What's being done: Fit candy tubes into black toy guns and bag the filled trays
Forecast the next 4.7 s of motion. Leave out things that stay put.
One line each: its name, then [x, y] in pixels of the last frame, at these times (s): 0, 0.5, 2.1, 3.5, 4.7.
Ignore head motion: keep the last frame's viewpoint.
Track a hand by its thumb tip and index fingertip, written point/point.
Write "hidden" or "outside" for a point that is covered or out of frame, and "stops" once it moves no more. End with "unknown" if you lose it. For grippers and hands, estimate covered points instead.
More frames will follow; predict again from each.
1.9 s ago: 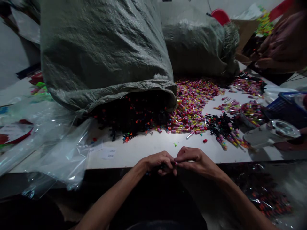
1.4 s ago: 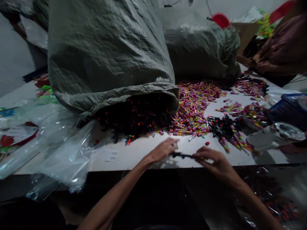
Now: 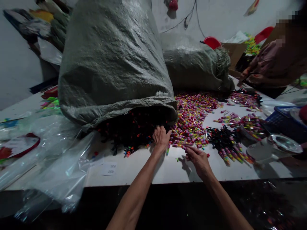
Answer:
black toy gun: [161, 131] [174, 146] [179, 177] hidden hidden
candy tube: [186, 149] [187, 146] [191, 178] hidden hidden
black toy gun: hidden hidden hidden [141, 153] [166, 169]
candy tube: hidden hidden [163, 151] [166, 152] [175, 166]
left hand: [171, 132]/[166, 129] [179, 147]/[180, 144] [187, 176]/[185, 180] [143, 147]/[142, 145] [169, 170]/[168, 177]
right hand: [186, 149]/[185, 146] [192, 149]/[188, 146] [194, 181]/[191, 188] [167, 153]/[168, 155] [178, 166]/[173, 164]

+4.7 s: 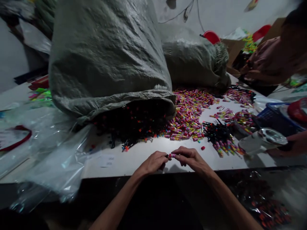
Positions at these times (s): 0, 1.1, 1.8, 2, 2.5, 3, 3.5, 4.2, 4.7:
black toy gun: [164, 159] [170, 167] hidden hidden hidden hidden hidden hidden hidden
candy tube: [174, 156] [178, 164] hidden hidden hidden hidden hidden hidden hidden
black toy gun: hidden hidden [152, 132] [158, 140] [159, 152] [164, 155] [165, 160] [193, 142] hidden
candy tube: hidden hidden [172, 134] [173, 135] [165, 150] [170, 152] [174, 156] [205, 148] hidden
left hand: [167, 160]/[166, 167] [175, 169]/[176, 174] [156, 135]/[159, 131] [162, 142]/[164, 138] [162, 154]/[161, 155] [166, 158]/[165, 159] [169, 163]/[167, 164] [165, 143]/[169, 135] [161, 126]/[169, 124]
right hand: [176, 156]/[171, 155] [179, 161]/[177, 167] [176, 141]/[173, 138] [174, 140]/[171, 138] [167, 152]/[164, 151] [172, 153]/[168, 152] [176, 158]/[171, 157] [207, 147]/[203, 144] [165, 137]/[160, 133]

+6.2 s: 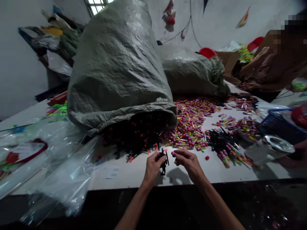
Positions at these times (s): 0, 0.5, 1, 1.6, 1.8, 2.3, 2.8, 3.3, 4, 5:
black toy gun: [163, 161] [160, 156] [156, 162] [156, 162] [157, 163] hidden hidden hidden hidden hidden
candy tube: [175, 154] [168, 163] [166, 171] [168, 174] [169, 174] hidden hidden hidden hidden hidden
black toy gun: hidden hidden hidden hidden hidden [152, 141] [153, 142] [158, 158] [163, 170] [169, 177]
candy tube: hidden hidden hidden hidden hidden hidden [179, 144] [175, 152] [172, 162] [176, 171]
left hand: [167, 156]/[167, 157] [161, 149]/[158, 147] [155, 149]/[153, 154] [155, 147]/[154, 156] [155, 148]/[155, 157] [157, 139]/[157, 137] [151, 139]/[151, 135] [158, 157]/[154, 144] [169, 166]/[170, 167] [172, 179]/[176, 181]
right hand: [176, 154]/[174, 152] [168, 164]/[165, 163] [167, 174]/[164, 172] [169, 177]/[163, 172] [170, 176]/[163, 171] [216, 147]/[220, 140] [182, 149]/[179, 144] [176, 151]/[176, 151] [174, 159]/[175, 154] [176, 167]/[176, 165]

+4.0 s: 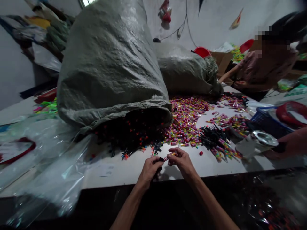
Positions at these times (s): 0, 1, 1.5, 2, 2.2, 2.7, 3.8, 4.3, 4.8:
black toy gun: [158, 166] [164, 173] [168, 174] hidden hidden hidden hidden hidden hidden
candy tube: [167, 158] [171, 166] [175, 165] hidden hidden hidden hidden hidden hidden
black toy gun: hidden hidden hidden [155, 142] [156, 141] [157, 144] [170, 164] [170, 166] [181, 159]
candy tube: hidden hidden hidden hidden [183, 144] [184, 148] [178, 161] [177, 163] [194, 160]
left hand: [164, 162]/[165, 164] [167, 175]/[171, 176] [173, 170]/[172, 181] [160, 146]/[158, 144] [158, 145]/[159, 142] [160, 145]/[159, 144] [172, 165]/[171, 169] [172, 168]/[171, 173] [176, 165]/[178, 160]
right hand: [169, 155]/[170, 151] [171, 163]/[171, 161] [171, 166]/[174, 164] [223, 140]/[224, 137] [191, 145]/[187, 144] [182, 148]/[183, 148] [180, 159]/[178, 158] [180, 162]/[178, 160] [194, 163]/[191, 161]

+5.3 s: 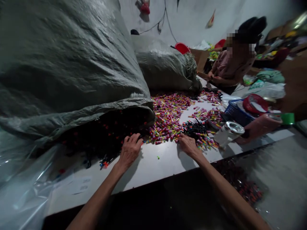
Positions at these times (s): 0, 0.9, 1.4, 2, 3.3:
black toy gun: [138, 139] [136, 160] [136, 160] [138, 161] hidden
candy tube: [178, 139] [147, 171] [147, 173] [148, 173] hidden
left hand: [140, 144]/[143, 142] [130, 145]/[134, 151] [130, 146]/[133, 152] [132, 146]/[135, 152] [136, 142]/[136, 139]
right hand: [182, 142]/[178, 141] [147, 173]/[144, 172] [147, 177]/[143, 174] [149, 177]/[145, 172] [158, 143]/[156, 141]

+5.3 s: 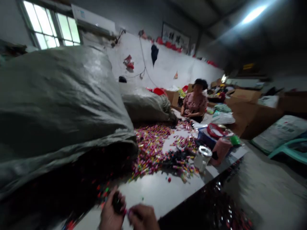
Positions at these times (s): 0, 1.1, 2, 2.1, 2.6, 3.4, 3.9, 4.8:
candy tube: [128, 212] [134, 219] hidden hidden hidden hidden hidden hidden
black toy gun: hidden hidden [102, 191] [101, 189] [105, 193] [112, 206] [114, 206] [119, 205]
candy tube: hidden hidden [146, 169] [145, 169] [142, 174] [127, 222] [130, 220] [132, 225]
left hand: [122, 183]/[118, 192] [121, 186]/[121, 195] [109, 192]/[115, 186] [106, 197]/[113, 187] [111, 184]/[112, 179] [109, 185]/[110, 189] [110, 185]/[111, 188] [115, 187]/[115, 191]
right hand: [128, 211]/[126, 215] [136, 224]/[131, 228] [145, 174]/[143, 173] [145, 173]/[143, 173] [141, 174]/[142, 179] [129, 223]/[123, 229] [131, 226]/[125, 223] outside/[130, 221]

